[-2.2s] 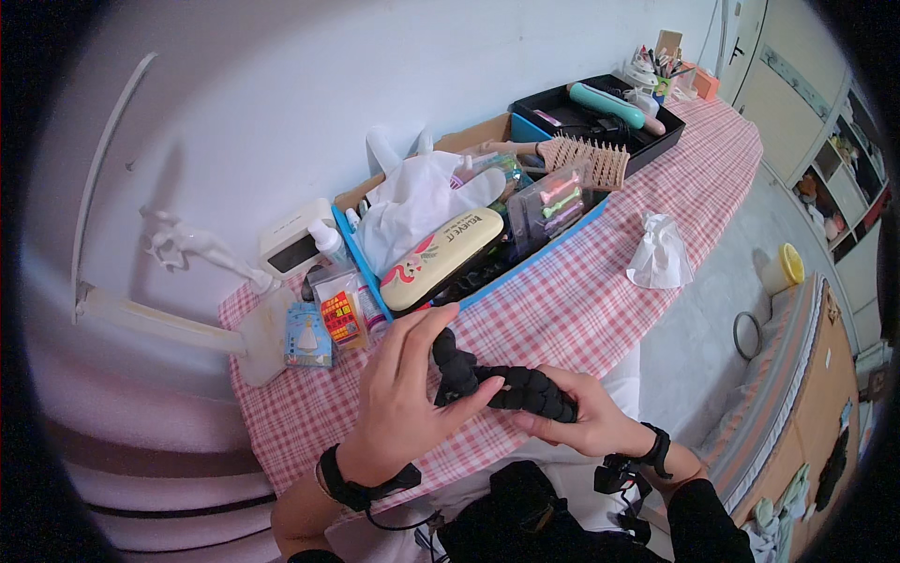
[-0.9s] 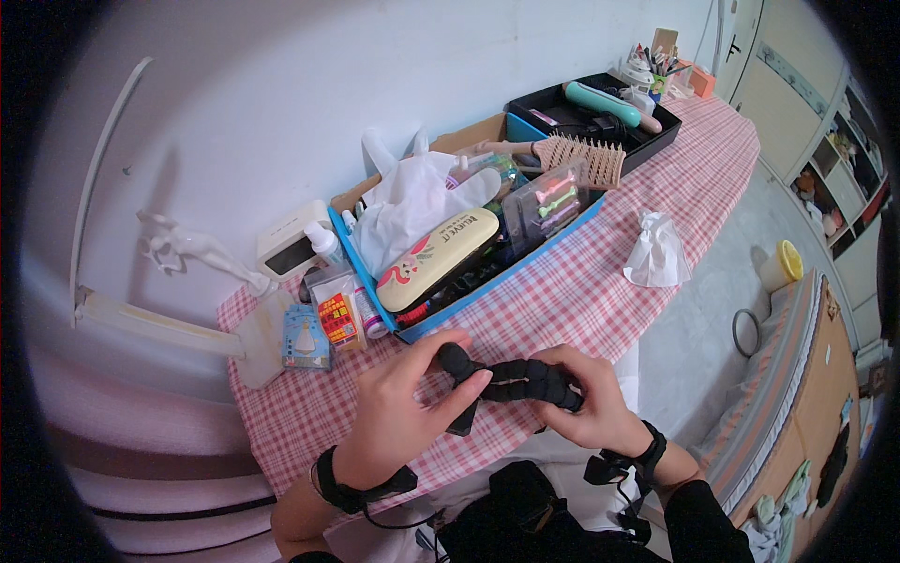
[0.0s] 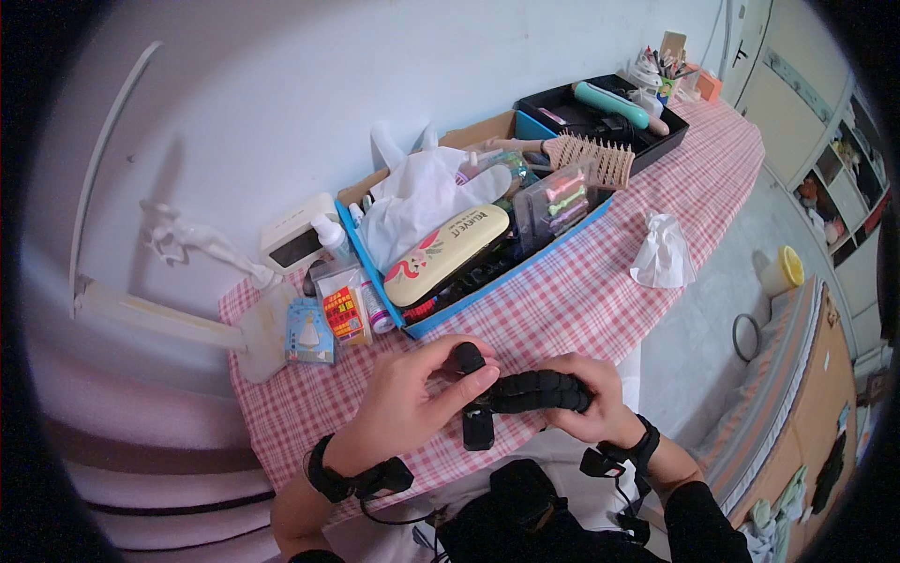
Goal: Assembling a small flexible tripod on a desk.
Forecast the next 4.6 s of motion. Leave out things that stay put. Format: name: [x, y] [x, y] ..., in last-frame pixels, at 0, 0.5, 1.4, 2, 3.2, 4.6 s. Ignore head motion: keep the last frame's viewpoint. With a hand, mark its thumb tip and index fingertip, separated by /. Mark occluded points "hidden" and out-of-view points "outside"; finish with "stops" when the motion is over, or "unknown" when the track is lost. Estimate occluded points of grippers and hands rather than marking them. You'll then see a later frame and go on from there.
black flexible tripod with phone clamp: [499, 391] [510, 343] [515, 339] stops
left hand: [490, 371]/[483, 351] [497, 395]/[477, 344] [480, 363]/[472, 330] [485, 375]/[482, 337] [495, 387]/[482, 346] [481, 375]/[486, 354]
right hand: [542, 407]/[536, 373] [559, 369]/[557, 344] [563, 366]/[561, 340] [553, 374]/[560, 338] [562, 379]/[563, 346] [550, 376]/[560, 344]

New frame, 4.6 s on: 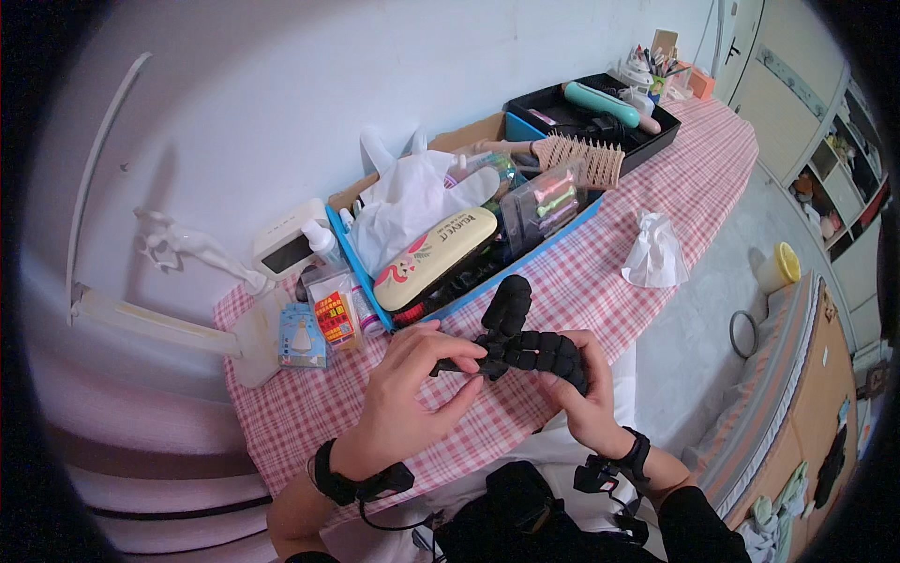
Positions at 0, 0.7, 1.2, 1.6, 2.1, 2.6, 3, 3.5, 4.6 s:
black flexible tripod with phone clamp: [506, 348] [500, 353] [502, 352] [499, 353] [497, 356] [494, 359] [501, 343] [498, 346] [476, 352]
left hand: [469, 379]/[473, 358] [466, 373]/[461, 350] [463, 372]/[465, 353] [465, 368]/[465, 352] [463, 368]/[461, 348] [463, 370]/[465, 345] [465, 374]/[467, 356] [461, 366]/[459, 346] [461, 366]/[449, 330]
right hand: [539, 378]/[548, 346] [536, 385]/[544, 351] [537, 384]/[547, 349] [535, 386]/[546, 351] [532, 389]/[543, 353] [527, 391]/[537, 354] [535, 375]/[542, 346] [530, 378]/[538, 349] [510, 429]/[498, 393]

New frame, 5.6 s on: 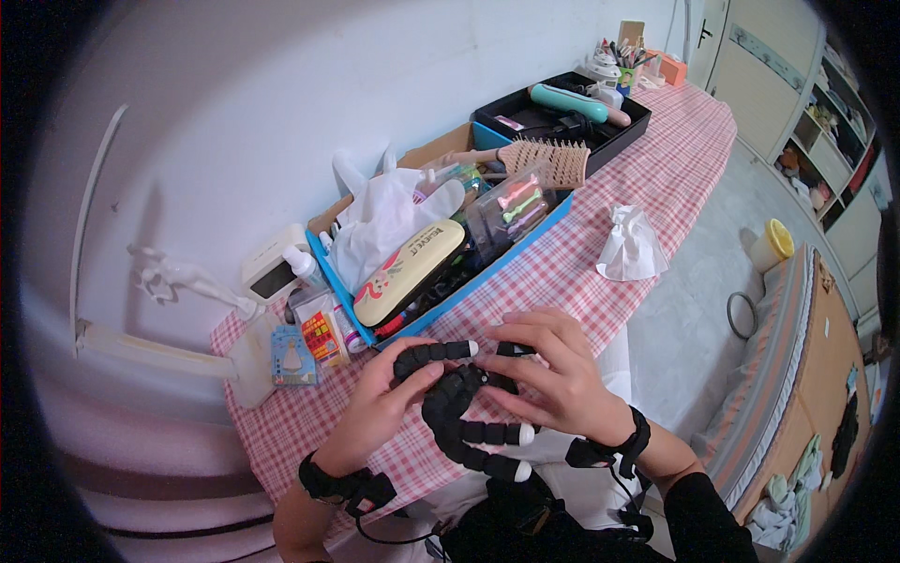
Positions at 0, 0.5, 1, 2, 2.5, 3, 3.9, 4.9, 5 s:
black flexible tripod with phone clamp: [453, 390] [453, 383] [484, 341] [471, 349] stops
left hand: [439, 366]/[444, 349] [438, 356]/[442, 346] [461, 387]/[435, 333] [456, 386]/[429, 343] [457, 389]/[436, 363] [454, 388]/[441, 373] [461, 396]/[450, 361] [450, 391]/[442, 373] [450, 391]/[443, 373]
right hand: [500, 389]/[494, 360] [497, 397]/[489, 363] [485, 385]/[493, 364] [483, 387]/[483, 367] [482, 391]/[478, 366] [479, 396]/[478, 364] [481, 397]/[479, 372] stops

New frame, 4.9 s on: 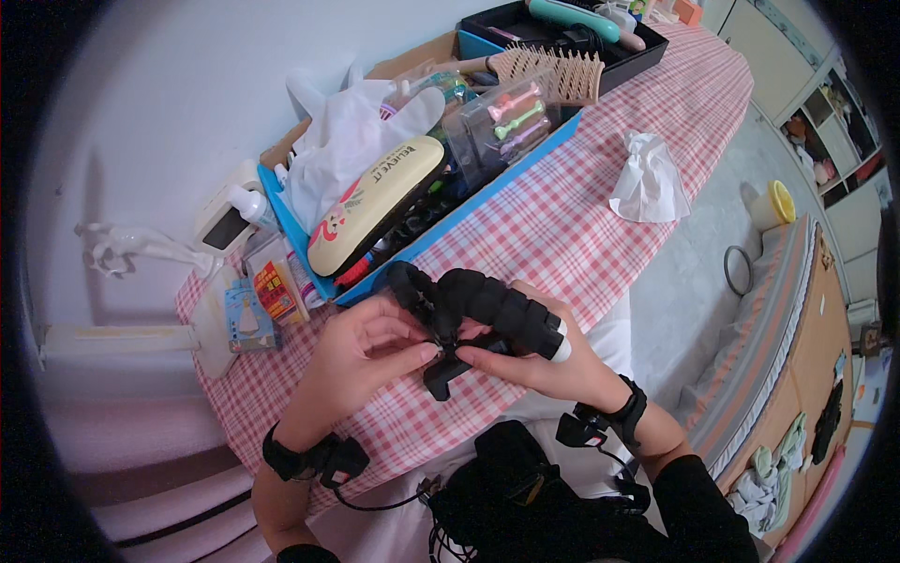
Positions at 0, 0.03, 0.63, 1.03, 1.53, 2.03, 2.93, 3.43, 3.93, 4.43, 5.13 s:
black flexible tripod with phone clamp: [449, 304] [449, 304] [445, 299] [449, 295] [449, 296] [447, 295] [446, 299] [444, 309] [432, 317] [450, 312] [441, 299]
left hand: [429, 353]/[420, 328] [429, 352]/[420, 329] [429, 347]/[412, 324] [432, 346]/[410, 325] [426, 341]/[429, 334] [435, 350]/[435, 339] [431, 351]/[425, 345] [426, 347]/[428, 337] [421, 349]/[430, 329] [434, 357]/[432, 338] [431, 350]/[434, 341]
right hand: [473, 355]/[473, 327] [473, 355]/[472, 328] [466, 352]/[472, 329] [475, 349]/[468, 307] [469, 348]/[473, 325] [476, 346]/[472, 318] [472, 348]/[470, 317] [477, 356]/[480, 322] unknown

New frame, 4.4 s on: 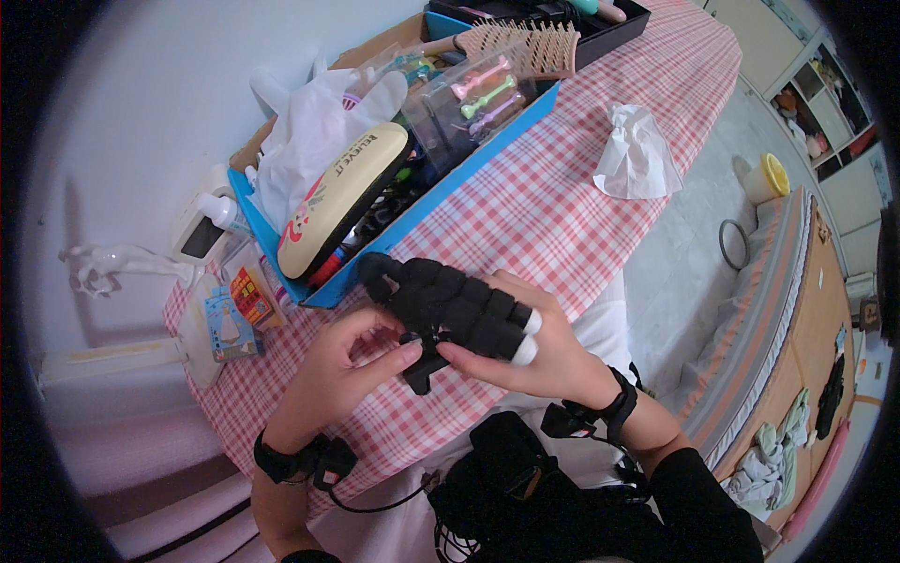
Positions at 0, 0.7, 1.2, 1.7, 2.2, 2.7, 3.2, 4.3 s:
black flexible tripod with phone clamp: [427, 305] [417, 293] [416, 302] [410, 330] [421, 317] [418, 327] [421, 320] [426, 310]
left hand: [413, 355]/[412, 333] [410, 347]/[414, 337] [408, 347]/[400, 311] [392, 357]/[390, 305] [407, 364]/[397, 324] [399, 363]/[392, 327] [408, 363]/[404, 325] [416, 353]/[408, 335]

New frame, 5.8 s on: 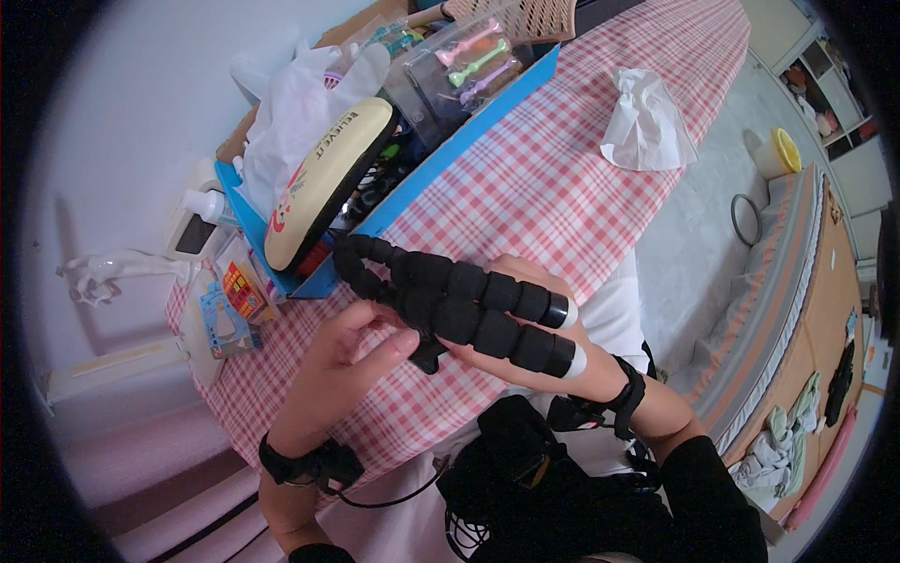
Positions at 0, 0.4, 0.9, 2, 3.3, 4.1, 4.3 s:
left hand: [407, 338]/[411, 321] [412, 348]/[407, 313] [414, 344]/[408, 302] [404, 335]/[402, 308] [399, 334]/[400, 316] [414, 350]/[404, 314] [415, 348]/[408, 307]

